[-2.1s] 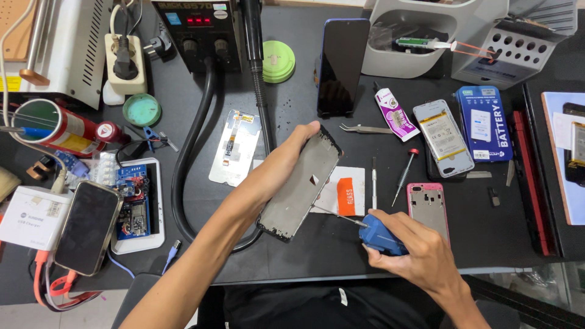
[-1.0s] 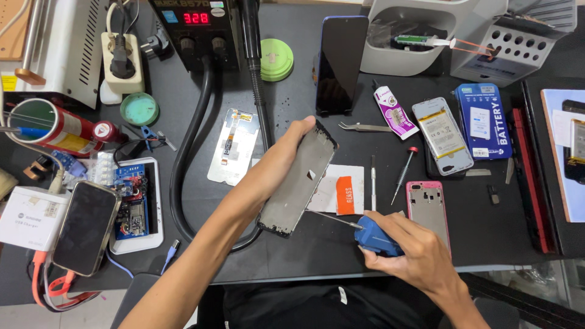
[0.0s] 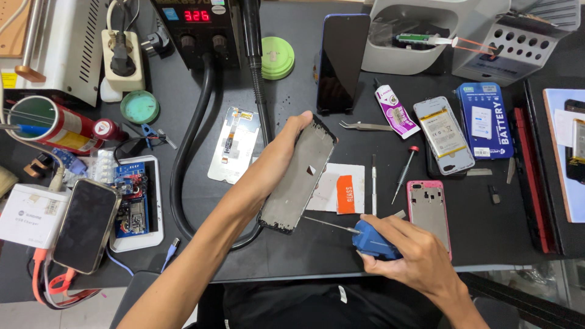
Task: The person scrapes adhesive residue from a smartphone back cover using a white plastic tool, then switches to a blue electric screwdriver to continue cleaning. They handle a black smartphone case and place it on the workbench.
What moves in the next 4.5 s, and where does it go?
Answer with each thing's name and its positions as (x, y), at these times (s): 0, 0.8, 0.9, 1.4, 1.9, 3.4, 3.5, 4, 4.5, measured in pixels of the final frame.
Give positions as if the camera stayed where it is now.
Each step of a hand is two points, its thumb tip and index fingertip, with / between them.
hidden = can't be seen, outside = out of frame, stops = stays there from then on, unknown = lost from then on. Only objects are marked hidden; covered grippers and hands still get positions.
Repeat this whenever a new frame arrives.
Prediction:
black smartphone frame with grey metal plate: (298, 175) (290, 145) (291, 145) (299, 148) (294, 146) (277, 141) (274, 140) (259, 142) (260, 146)
blue electric screwdriver: (376, 241) (388, 236) (386, 237) (381, 237) (379, 244) (367, 257) (368, 256) (344, 274) (338, 281)
left hand: (307, 115)/(337, 147) (257, 81)/(319, 87) (258, 83)/(319, 88) (271, 89)/(327, 92) (248, 94)/(315, 82) (215, 121)/(286, 105) (211, 124)/(281, 103) (193, 144)/(252, 100) (193, 151)/(252, 101)
right hand: (364, 254)/(366, 218) (371, 246)/(379, 209) (370, 247)/(379, 210) (369, 247)/(374, 212) (365, 256)/(370, 218) (352, 268)/(357, 230) (351, 268)/(358, 228) (332, 291)/(326, 263) (330, 295)/(318, 269)

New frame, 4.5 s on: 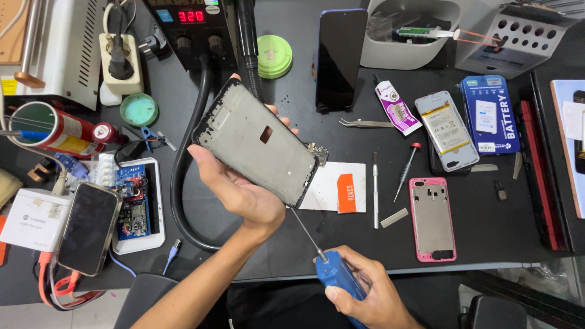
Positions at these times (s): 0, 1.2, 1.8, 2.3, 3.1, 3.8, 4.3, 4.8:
black smartphone frame with grey metal plate: (257, 144) (342, 180) (381, 160) (333, 222) (325, 220) (324, 218) (337, 234) (330, 230)
blue electric screwdriver: (340, 279) (389, 287) (433, 212) (401, 222) (393, 217) (395, 219) (400, 213) (408, 215)
left hand: (188, 151)/(249, 99) (324, 149)/(356, 110) (335, 148)/(353, 131) (335, 171)/(363, 222) (316, 176)/(354, 208) (311, 175)/(350, 200) (338, 200)/(361, 205) (322, 185)/(363, 220)
right hand: (331, 293)/(321, 266) (401, 312)/(364, 252) (452, 200)/(427, 173) (410, 205)/(379, 185) (372, 216)/(383, 194) (372, 217)/(383, 196) (376, 207)/(391, 186) (387, 212)/(399, 187)

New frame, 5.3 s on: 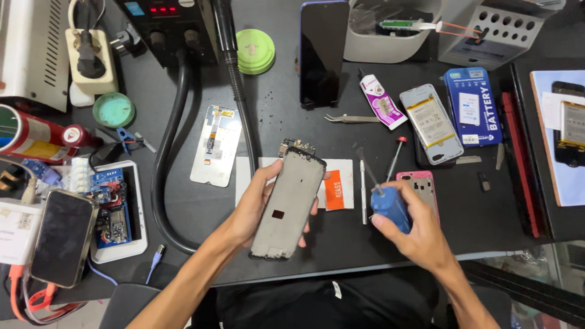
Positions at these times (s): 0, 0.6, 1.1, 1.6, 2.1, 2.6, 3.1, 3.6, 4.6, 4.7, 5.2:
black smartphone frame with grey metal plate: (289, 203) (275, 195) (271, 195) (271, 194) (269, 196) (269, 196) (271, 195) (273, 194) (271, 193) stops
blue electric screwdriver: (390, 210) (384, 216) (382, 220) (384, 220) (382, 221) (379, 224) (373, 227) (381, 218) (379, 220) (378, 222) (364, 229)
left hand: (277, 160)/(327, 175) (275, 150)/(318, 177) (271, 153)/(311, 176) (270, 150)/(312, 177) (265, 149)/(317, 177) (263, 149)/(316, 178) (272, 150)/(310, 173) (275, 154)/(308, 177) (272, 150)/(309, 167) (272, 150)/(310, 167) (270, 145)/(308, 158)
right hand: (373, 220)/(379, 193) (366, 226)/(376, 191) (364, 231)/(374, 196) (367, 229)/(376, 195) (365, 231)/(376, 195) (362, 235)/(371, 199) (359, 239)/(364, 205) (364, 229)/(374, 195) (362, 231)/(371, 196) (362, 233)/(370, 198) (351, 239)/(356, 205)

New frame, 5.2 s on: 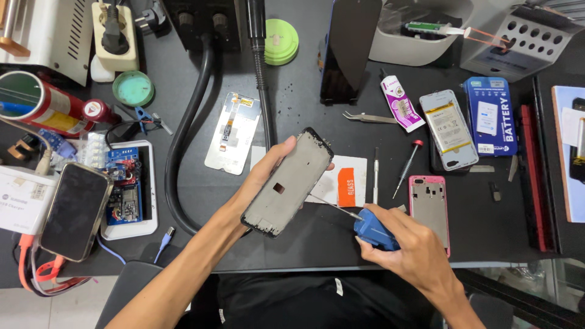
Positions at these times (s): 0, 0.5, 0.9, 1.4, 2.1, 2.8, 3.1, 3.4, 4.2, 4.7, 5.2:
black smartphone frame with grey metal plate: (288, 183) (287, 179) (286, 177) (284, 176) (285, 174) (289, 174) (288, 173) (287, 172) (291, 160) (297, 165) (297, 163)
blue electric screwdriver: (377, 230) (367, 237) (364, 240) (363, 241) (365, 240) (367, 238) (367, 238) (366, 237) (388, 221) (397, 227) (395, 228)
left hand: (292, 139)/(326, 155) (288, 136)/(321, 151) (281, 132)/(319, 149) (278, 129)/(318, 147) (279, 132)/(315, 146) (285, 136)/(315, 146) (282, 136)/(313, 143) (278, 133)/(312, 142) (262, 120)/(313, 130) (266, 115)/(329, 130) (265, 113)/(329, 129)
right hand: (362, 239)/(370, 206) (355, 250)/(358, 213) (351, 254)/(355, 215) (351, 254)/(352, 217) (353, 253)/(356, 215) (354, 250)/(358, 213) (355, 249)/(359, 212) (354, 252)/(357, 213) (373, 234)/(378, 196) (380, 237)/(386, 200) (378, 242)/(383, 201)

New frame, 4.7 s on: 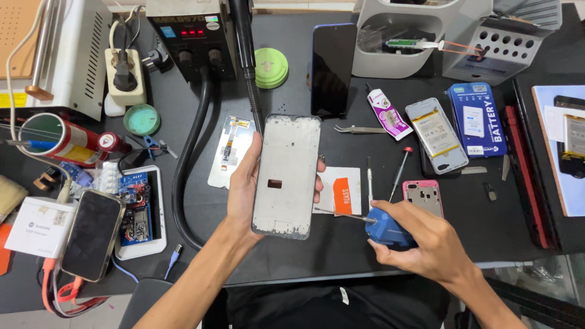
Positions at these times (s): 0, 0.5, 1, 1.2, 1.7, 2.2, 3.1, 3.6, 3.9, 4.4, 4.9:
black smartphone frame with grey metal plate: (287, 176) (286, 174) (283, 174) (284, 175) (285, 174) (285, 173) (284, 172) (285, 172) (285, 172) (285, 167) (282, 164)
left hand: (255, 133)/(313, 142) (253, 131)/(313, 141) (249, 131)/(310, 139) (250, 132)/(310, 138) (253, 131)/(313, 139) (253, 130)/(312, 139) (250, 129)/(311, 137) (253, 129)/(312, 136) (253, 129)/(312, 136) (247, 126)/(308, 136) (242, 128)/(306, 132)
right hand: (376, 241)/(377, 204) (373, 246)/(374, 205) (372, 250)/(372, 213) (372, 251)/(371, 213) (378, 247)/(379, 204) (377, 250)/(379, 208) (380, 251)/(383, 209) (385, 246)/(384, 204) (383, 250)/(385, 207) (382, 257)/(382, 214) (377, 260)/(375, 213)

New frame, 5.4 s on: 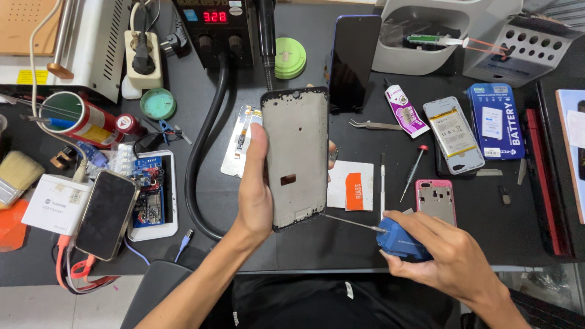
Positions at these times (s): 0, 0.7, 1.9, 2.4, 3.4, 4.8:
black smartphone frame with grey metal plate: (297, 157) (289, 158) (287, 156) (280, 154) (281, 166) (283, 168)
blue electric screwdriver: (402, 240) (398, 241) (392, 243) (394, 239) (352, 250) (345, 255)
left hand: (251, 126)/(325, 134) (242, 129)/(309, 125) (239, 130)/(307, 124) (228, 129)/(294, 119) (242, 155)/(283, 138) (248, 158)/(287, 140)
right hand: (386, 257)/(390, 215) (380, 258)/(385, 217) (375, 260)/(376, 217) (377, 253)/(383, 214) (335, 258)/(343, 228) (326, 264)/(332, 231)

